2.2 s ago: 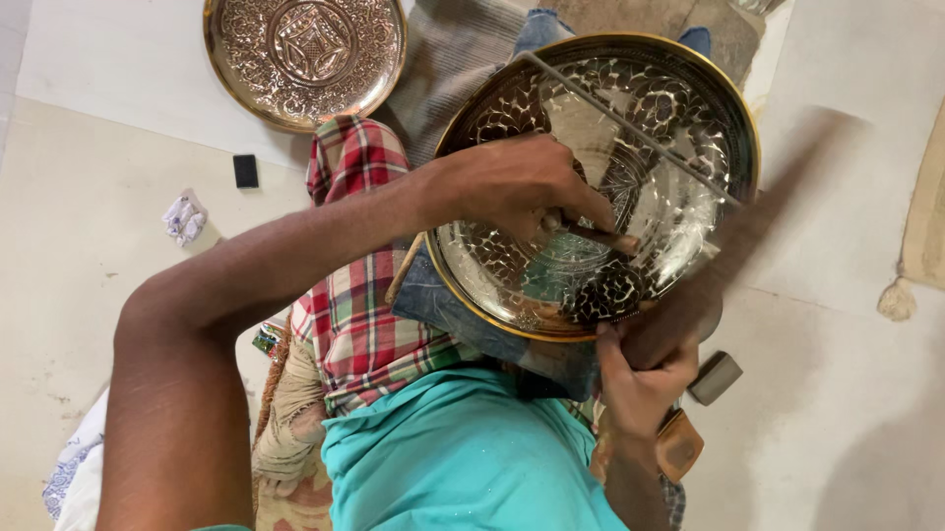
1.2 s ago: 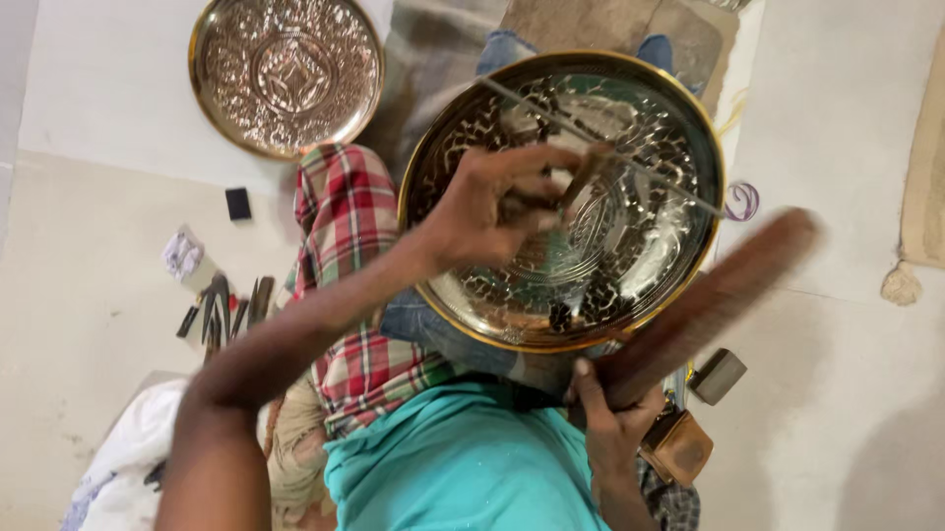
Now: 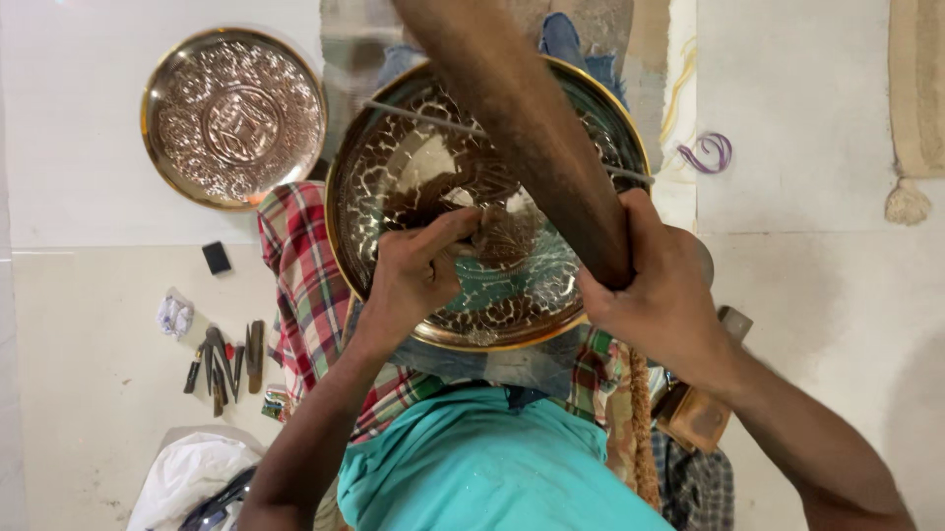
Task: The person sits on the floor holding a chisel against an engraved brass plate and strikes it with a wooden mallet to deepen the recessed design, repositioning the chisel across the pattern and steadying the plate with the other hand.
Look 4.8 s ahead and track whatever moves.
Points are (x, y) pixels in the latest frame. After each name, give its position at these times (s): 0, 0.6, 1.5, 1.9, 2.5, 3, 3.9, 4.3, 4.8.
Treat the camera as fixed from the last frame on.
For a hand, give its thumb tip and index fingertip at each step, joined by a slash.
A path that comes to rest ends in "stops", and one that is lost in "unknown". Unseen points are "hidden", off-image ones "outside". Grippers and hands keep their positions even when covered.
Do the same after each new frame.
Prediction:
wooden mallet stick: (517, 125) (488, 137) (519, 167) (543, 93) (449, 180) (457, 175) (502, 132) (433, 142) (454, 172)
left hand: (444, 237)/(476, 206) (432, 252)/(467, 208) (443, 240)/(471, 205) (447, 232)/(469, 210) (436, 238)/(463, 213) (443, 236)/(465, 225) (454, 234)/(484, 209) (443, 239)/(466, 214) (447, 239)/(474, 212)
right hand: (589, 262)/(612, 219) (581, 278)/(593, 237) (573, 286)/(584, 239) (567, 245)/(587, 202) (571, 281)/(580, 212) (583, 268)/(592, 217) (566, 269)/(589, 204) (566, 270)/(573, 220) (591, 281)/(597, 224)

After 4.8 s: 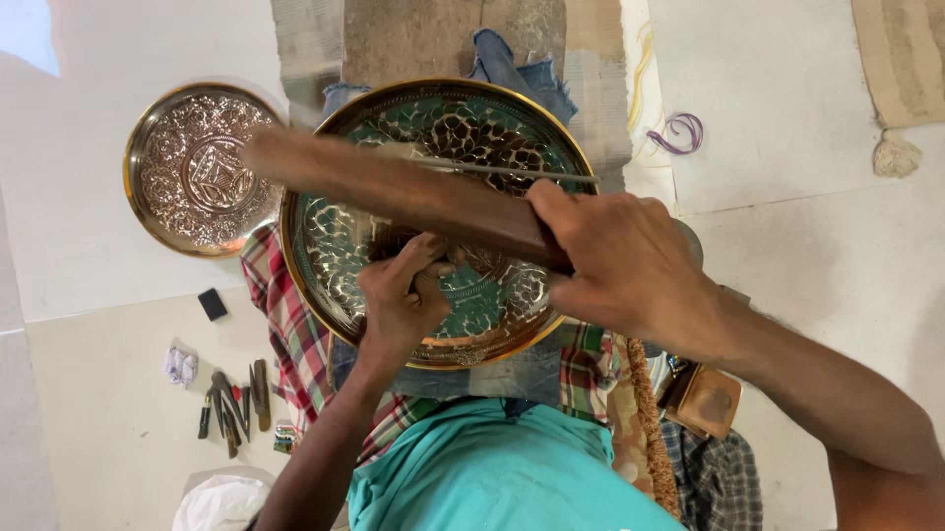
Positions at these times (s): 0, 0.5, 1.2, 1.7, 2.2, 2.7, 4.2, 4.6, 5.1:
wooden mallet stick: (416, 196) (420, 193) (495, 161) (426, 212) (410, 171) (421, 205) (417, 157) (431, 196) (494, 151)
small metal chisel: hidden hidden (459, 236) hidden hidden hidden hidden hidden (466, 216)
left hand: (427, 260)/(448, 230) (428, 263)/(441, 230) (443, 249)/(457, 231) (433, 256)/(456, 234) (423, 260)/(443, 227) (429, 262)/(452, 249) (439, 252)/(456, 230) (440, 257)/(458, 244) (464, 250)/(481, 235)
right hand: (568, 284)/(564, 227) (559, 288)/(555, 225) (547, 299)/(563, 256) (563, 292)/(566, 239) (548, 273)/(561, 211) (565, 284)/(564, 228) (551, 271)/(558, 212) (572, 284)/(574, 227) (539, 288)/(553, 244)

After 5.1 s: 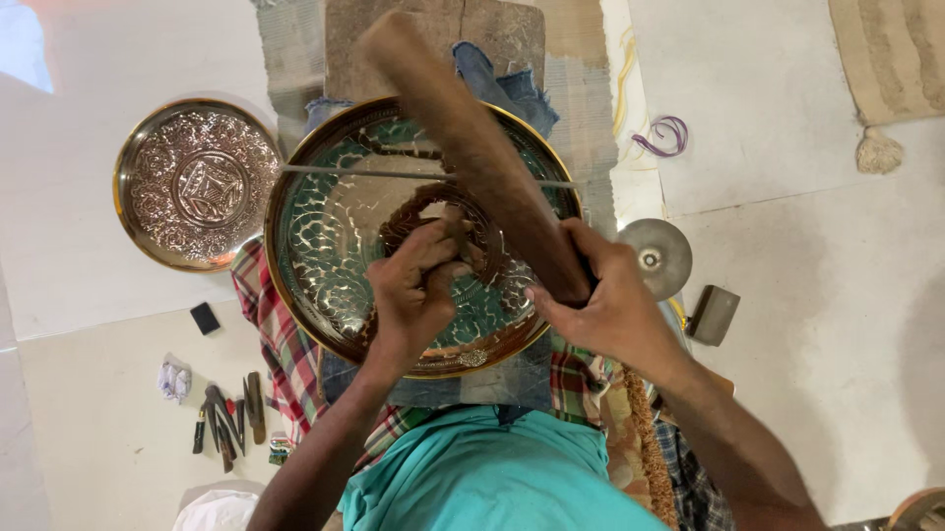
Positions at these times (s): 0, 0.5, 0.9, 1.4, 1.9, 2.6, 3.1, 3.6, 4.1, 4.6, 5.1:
wooden mallet stick: (480, 159) (489, 186) (452, 172) (458, 180) (472, 195) (490, 156) (526, 146) (511, 192) (550, 196) (533, 186) (527, 197)
small metal chisel: (455, 224) (477, 241) (478, 241) (483, 245) (487, 245) (500, 240) (508, 242) stops
left hand: (454, 257)/(470, 243) (454, 259)/(473, 231) (452, 264)/(469, 227) (454, 270)/(472, 230) (454, 269)/(481, 229) (457, 274)/(485, 226) (458, 281)/(492, 224) (461, 282)/(495, 227) (458, 271)/(493, 227) (458, 276)/(497, 227) (461, 279)/(500, 226)
right hand: (528, 294)/(541, 249) (569, 293)/(570, 236) (584, 276)/(578, 205) (590, 284)/(588, 217) (594, 287)/(587, 237) (603, 273)/(603, 228) (595, 272)/(603, 217) (608, 299)/(614, 251) (586, 315)/(599, 282) (608, 296)/(612, 263) (608, 310)/(612, 264)

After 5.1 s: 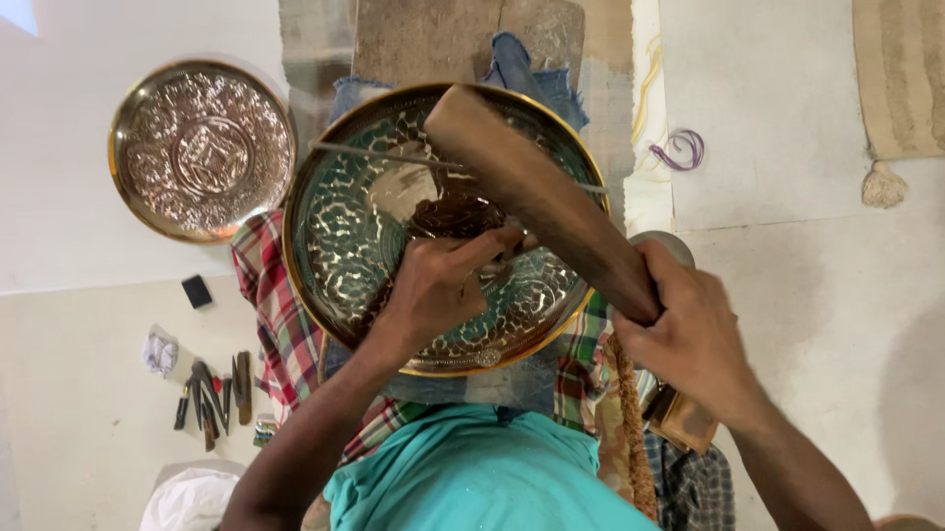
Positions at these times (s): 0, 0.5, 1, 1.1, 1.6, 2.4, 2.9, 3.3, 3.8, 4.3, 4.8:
wooden mallet stick: (543, 199) (637, 159) (556, 207) (588, 206) (644, 294) (534, 199) (461, 198) (455, 190) (461, 183) (491, 190) (553, 159)
small metal chisel: (523, 243) (528, 246) (530, 244) (537, 247) (479, 216) (469, 238) (454, 245) (459, 246) (462, 242) (469, 241) (457, 239)
left hand: (468, 276)/(515, 226) (471, 272)/(519, 230) (475, 275)/(521, 235) (474, 267)/(522, 233) (451, 249)/(475, 208) (420, 261)/(455, 223) (416, 264)/(452, 219) (415, 263)/(455, 227) (414, 274)/(456, 227) (423, 269)/(461, 229) (426, 247)/(455, 222)
right hand: (614, 320)/(621, 275) (620, 289)/(642, 260) (605, 314)/(620, 279) (605, 315)/(618, 288) (577, 378)/(600, 347) (561, 316)/(589, 269) (583, 307)/(587, 251) (571, 305)/(587, 261) (557, 303)/(564, 258) (536, 315)/(554, 272) (556, 268)/(585, 225)

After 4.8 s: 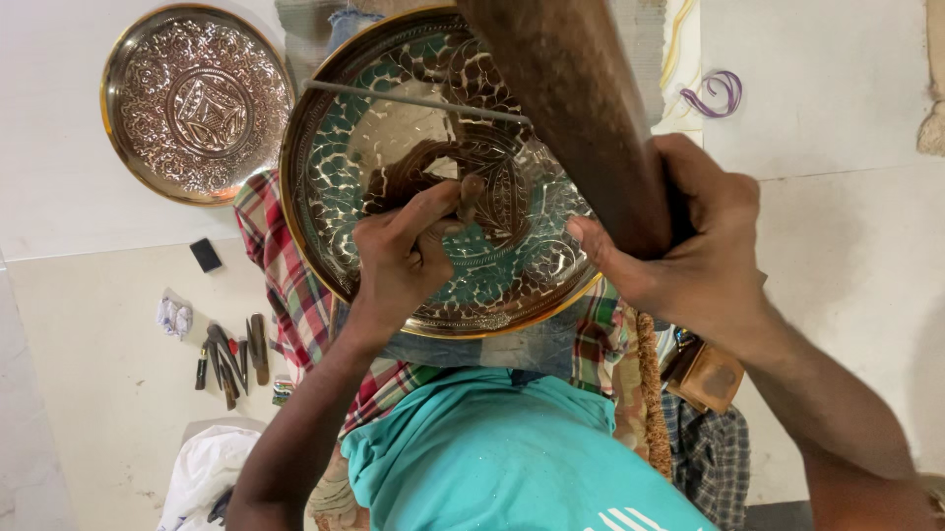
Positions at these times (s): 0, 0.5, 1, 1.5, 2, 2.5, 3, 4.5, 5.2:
wooden mallet stick: (576, 103) (433, 139) (430, 136) (432, 141) (487, 140) (435, 158) (423, 146) (428, 115) (570, 128)
small metal chisel: (470, 196) (459, 209) (460, 210) (459, 214) (470, 199) hidden hidden (463, 205) (467, 182)
left hand: (437, 206)/(467, 178) (429, 211)/(447, 181) (424, 218)/(453, 189) (423, 216)/(455, 190) (437, 208)/(472, 186) (440, 207)/(461, 197) (438, 211)/(466, 194) (433, 212)/(458, 186) (454, 214)/(464, 185)
right hand: (577, 226)/(610, 178) (597, 253)/(589, 173) (583, 261)/(583, 186) (574, 266)/(582, 202) (558, 263)/(564, 214) (583, 257)/(592, 190) (577, 250)/(576, 197) (569, 253)/(577, 196) (560, 282)/(580, 243)

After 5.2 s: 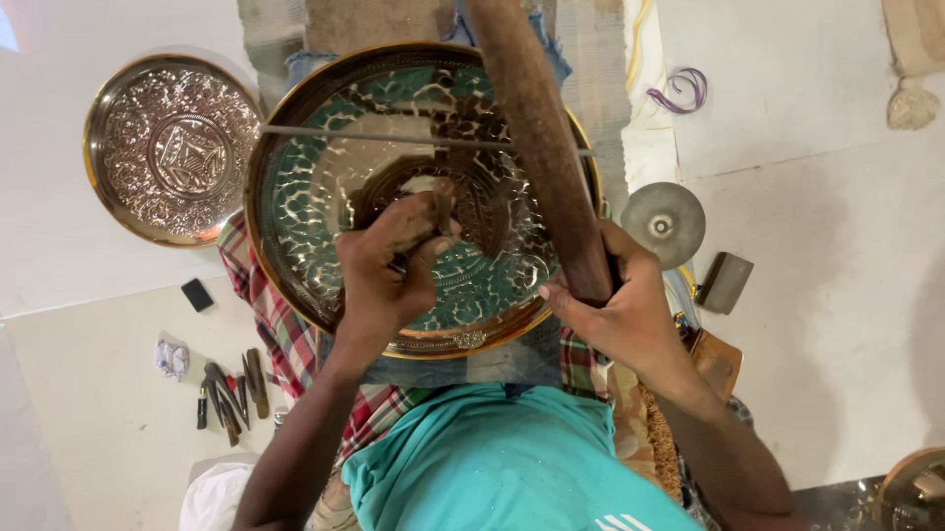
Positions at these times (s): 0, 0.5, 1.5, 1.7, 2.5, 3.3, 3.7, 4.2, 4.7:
wooden mallet stick: (539, 140) (469, 112) (431, 172) (428, 127) (472, 104) (477, 174) (505, 188) (448, 160) (428, 140)
small metal chisel: (443, 202) (452, 217) (448, 227) (455, 212) (462, 215) (438, 206) (466, 226) stops
left hand: (433, 234)/(440, 206) (428, 229)/(444, 203) (420, 234)/(440, 209) (419, 229)/(443, 202) (423, 239)/(446, 200) (415, 212)/(432, 180) (426, 243)/(462, 205) (423, 239)/(450, 197) (417, 248)/(449, 203)
right hand: (545, 291)/(561, 251) (541, 253)/(561, 201) (574, 275)/(586, 213) (557, 259)/(566, 203) (562, 246)/(579, 163) (581, 302)/(581, 258) (559, 318)/(573, 268) (589, 270)/(591, 207) (576, 269)/(582, 203)

